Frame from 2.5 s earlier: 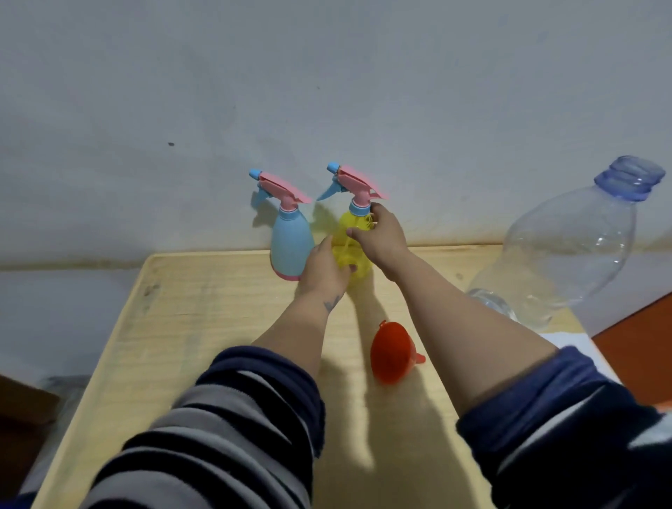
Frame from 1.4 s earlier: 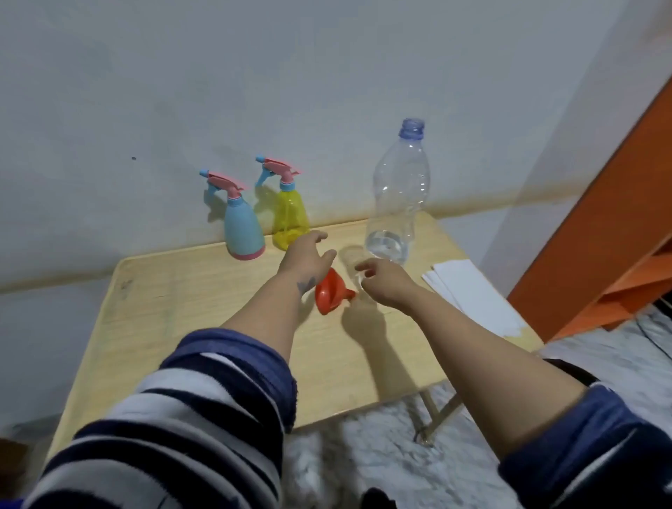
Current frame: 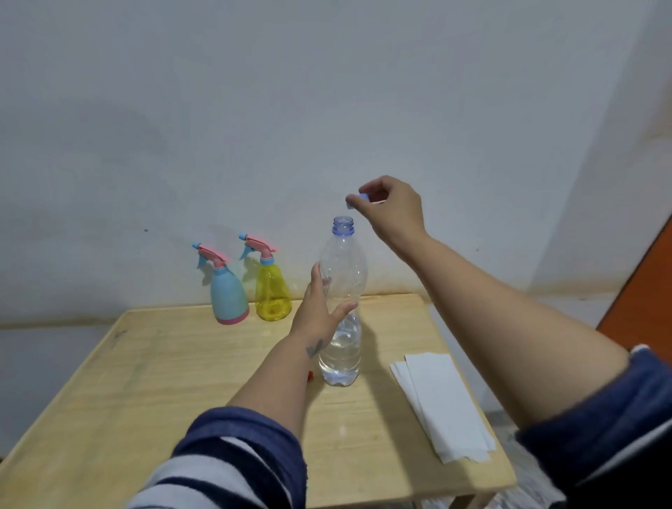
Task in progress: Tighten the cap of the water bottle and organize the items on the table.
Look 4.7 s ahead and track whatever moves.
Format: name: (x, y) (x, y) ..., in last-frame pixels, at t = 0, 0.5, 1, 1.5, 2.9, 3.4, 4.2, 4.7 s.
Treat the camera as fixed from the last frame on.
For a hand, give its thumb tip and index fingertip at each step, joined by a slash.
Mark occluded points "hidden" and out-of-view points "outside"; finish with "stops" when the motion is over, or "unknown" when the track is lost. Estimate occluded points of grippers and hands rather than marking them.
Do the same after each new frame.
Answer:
clear plastic water bottle: (342, 302) (342, 301) (343, 300) (343, 301) (345, 297) (362, 270) (380, 237) (378, 244)
blue bottle cap: (360, 198) (343, 217) (343, 219) (342, 219) (342, 224) (362, 198) (385, 183) (387, 184)
red plastic funnel: (311, 376) (311, 376) (311, 376) hidden (299, 381) (317, 309) (345, 305) (344, 306)
left hand: (356, 300)/(319, 260) (355, 299)/(317, 259) (353, 299)/(316, 259) (355, 300)/(318, 261) (281, 388)/(292, 360) (327, 314)/(312, 296) (360, 309)/(339, 293) (354, 316)/(335, 293)
right hand: (350, 197)/(359, 194) (339, 220)/(336, 212) (347, 221)/(329, 215) (328, 214)/(357, 222) (314, 332)/(359, 291) (335, 296)/(368, 265) (363, 263)/(388, 239) (372, 288)/(401, 256)

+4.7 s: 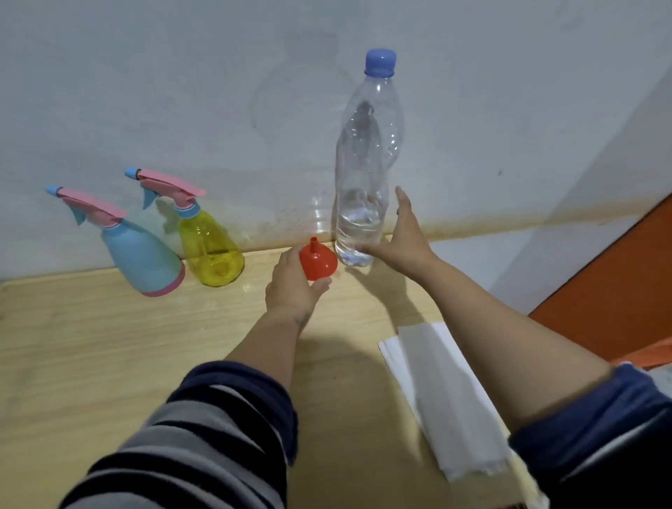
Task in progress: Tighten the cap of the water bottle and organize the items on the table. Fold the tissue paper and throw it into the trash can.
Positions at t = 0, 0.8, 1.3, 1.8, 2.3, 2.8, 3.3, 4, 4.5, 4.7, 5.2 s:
white tissue sheet: (452, 399) (452, 399) (452, 399) (451, 399) (483, 406) (502, 376) (481, 365) (452, 360) (328, 320) (263, 338) (128, 362)
left hand: (330, 278)/(301, 246) (419, 408)/(407, 361) (429, 413)/(405, 364) (431, 415)/(407, 364) (447, 429)/(414, 364) (445, 431)/(414, 364) (448, 432)/(420, 387) (394, 304)/(378, 290) (280, 311)/(237, 281) (201, 329)/(173, 282) (76, 343)/(76, 311)
right hand: (354, 245)/(397, 190) (438, 438)/(443, 420) (481, 415)/(479, 413) (509, 409)/(499, 415) (523, 351)/(514, 353) (554, 282)/(539, 288) (556, 275)/(543, 282) (431, 262)/(432, 280) (300, 254)/(292, 266) (267, 251)/(259, 265) (143, 377)/(136, 333)

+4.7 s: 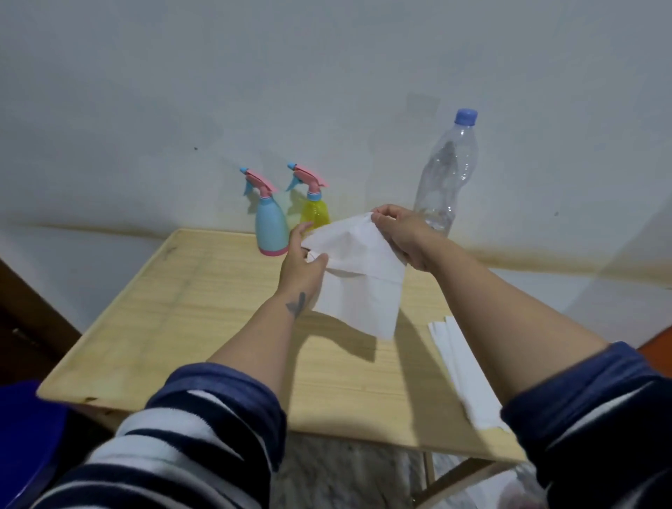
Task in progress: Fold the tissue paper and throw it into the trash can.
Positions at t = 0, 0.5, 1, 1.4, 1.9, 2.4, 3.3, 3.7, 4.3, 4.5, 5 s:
white tissue sheet: (357, 273) (264, 278) (259, 281) (256, 281) (252, 290) (241, 322) (228, 389) (238, 380) (313, 273) stops
left hand: (323, 256)/(313, 224) (239, 257)/(241, 241) (241, 277)/(234, 255) (253, 283)/(247, 261) (242, 300)/(239, 275) (217, 335)/(225, 311) (202, 419)/(209, 376) (207, 381)/(226, 359) (290, 278)/(296, 263) (301, 276)/(298, 264) (300, 277)/(302, 261)
right hand: (375, 215)/(369, 221) (272, 287)/(272, 261) (278, 271)/(279, 256) (259, 280)/(273, 260) (263, 296)/(270, 279) (255, 336)/(259, 318) (254, 401)/(254, 385) (280, 386)/(270, 372) (342, 274)/(334, 268) (337, 269)/(336, 276) (332, 274)/(335, 264)

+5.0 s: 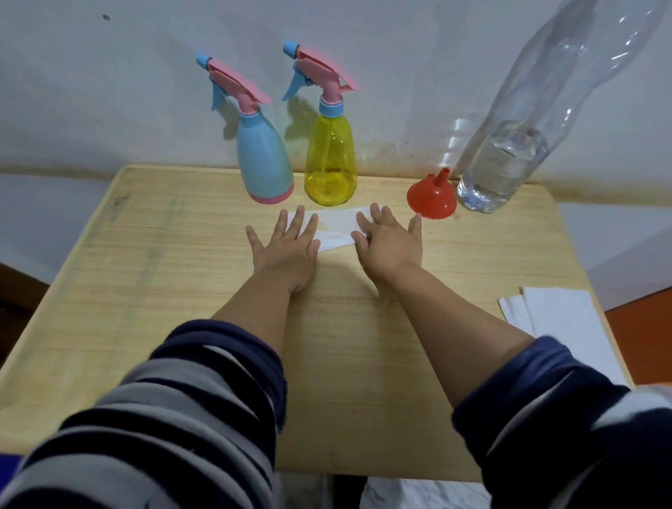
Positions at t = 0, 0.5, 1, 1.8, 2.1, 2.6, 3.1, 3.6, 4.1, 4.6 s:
white tissue sheet: (338, 228) (340, 260) (339, 319) (340, 430) (339, 437) (408, 277) (414, 233) (415, 252) (426, 363) (433, 440)
left hand: (313, 236)/(313, 210) (309, 272)/(317, 243) (307, 340)/(314, 303) (296, 457)/(308, 409) (272, 436)/(302, 408) (359, 282)/(372, 258) (398, 249)/(393, 221) (411, 279)/(397, 246) (420, 400)/(405, 348) (407, 479)/(409, 420)
right hand: (359, 230)/(360, 211) (367, 267)/(366, 245) (363, 346)/(371, 306) (403, 458)/(382, 426) (414, 463)/(386, 433) (475, 293)/(444, 265) (450, 239)/(440, 234) (433, 269)/(437, 242) (446, 398)/(455, 350) (492, 478)/(465, 426)

